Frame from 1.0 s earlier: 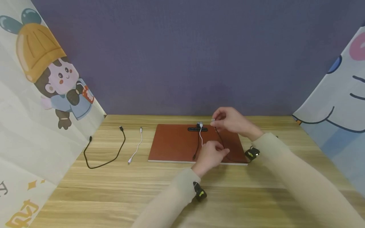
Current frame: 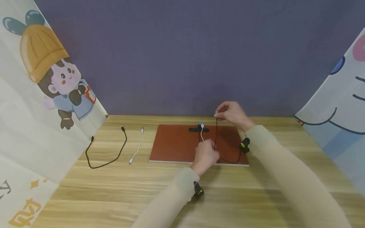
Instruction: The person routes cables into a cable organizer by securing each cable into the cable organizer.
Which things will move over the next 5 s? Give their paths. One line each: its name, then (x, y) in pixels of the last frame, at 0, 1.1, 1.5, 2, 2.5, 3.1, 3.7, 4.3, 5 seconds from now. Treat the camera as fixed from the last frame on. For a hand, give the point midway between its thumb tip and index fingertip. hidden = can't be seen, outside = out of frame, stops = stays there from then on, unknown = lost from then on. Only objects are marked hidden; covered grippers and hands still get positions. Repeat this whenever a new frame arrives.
black USB cable: (229, 161) (223, 158) (223, 158) (223, 158) (223, 158) (225, 158) (223, 159) (227, 159) (235, 156)
left hand: (217, 154) (216, 155) (215, 153) (214, 154) (215, 154) (216, 156) (216, 157) (206, 152) (184, 137)
right hand: (217, 114) (208, 120) (208, 122) (207, 122) (208, 123) (207, 124) (208, 125) (209, 132) (202, 137)

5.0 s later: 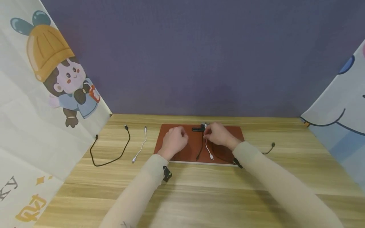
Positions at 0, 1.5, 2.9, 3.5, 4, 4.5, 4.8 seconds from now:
short white USB cable: (142, 146) hidden (151, 143) (156, 145) (165, 146) (174, 142) (177, 138)
left hand: (187, 137) (149, 127) (155, 129) (162, 123) (169, 122) (173, 117) (174, 115)
right hand: (205, 137) (184, 149) (175, 149) (168, 149) (165, 150) (171, 150) (177, 152)

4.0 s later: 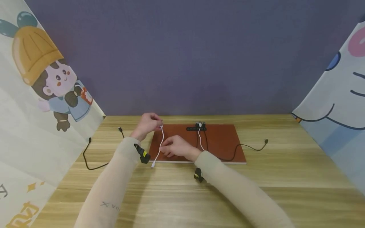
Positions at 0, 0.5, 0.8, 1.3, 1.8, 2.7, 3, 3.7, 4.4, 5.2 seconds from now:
short white USB cable: (160, 146) (169, 142) (172, 138) (179, 138) (187, 137) (193, 138) stops
left hand: (163, 122) (167, 117) (168, 115) (175, 114) (186, 115) (194, 118) (194, 119) (195, 121) (195, 122) (181, 120)
right hand: (160, 150) (166, 151) (172, 152) (182, 155) (188, 158) (194, 156) stops

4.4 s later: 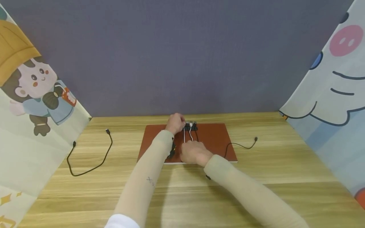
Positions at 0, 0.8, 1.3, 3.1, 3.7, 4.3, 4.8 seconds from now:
black USB cable: (84, 173) (84, 173) (84, 173) (72, 173) (70, 179) (97, 166) (113, 165)
left hand: (186, 122) (172, 121) (154, 120) (112, 132) (115, 131) (129, 128) (140, 125)

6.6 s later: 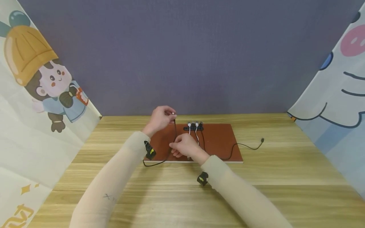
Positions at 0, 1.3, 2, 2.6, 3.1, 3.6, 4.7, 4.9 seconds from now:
black USB cable: (152, 165) (162, 164) (166, 164) (167, 164) stops
left hand: (177, 115) (185, 108) (187, 116) (188, 120) stops
right hand: (172, 148) (181, 146) (183, 151) (185, 153) (185, 153) (184, 154) (186, 152) (193, 148)

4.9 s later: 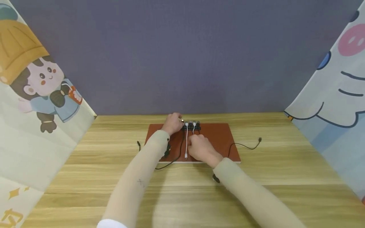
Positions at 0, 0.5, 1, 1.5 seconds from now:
left hand: (185, 120) (184, 130) (185, 137) unknown
right hand: (190, 149) (204, 151) (205, 154) unknown

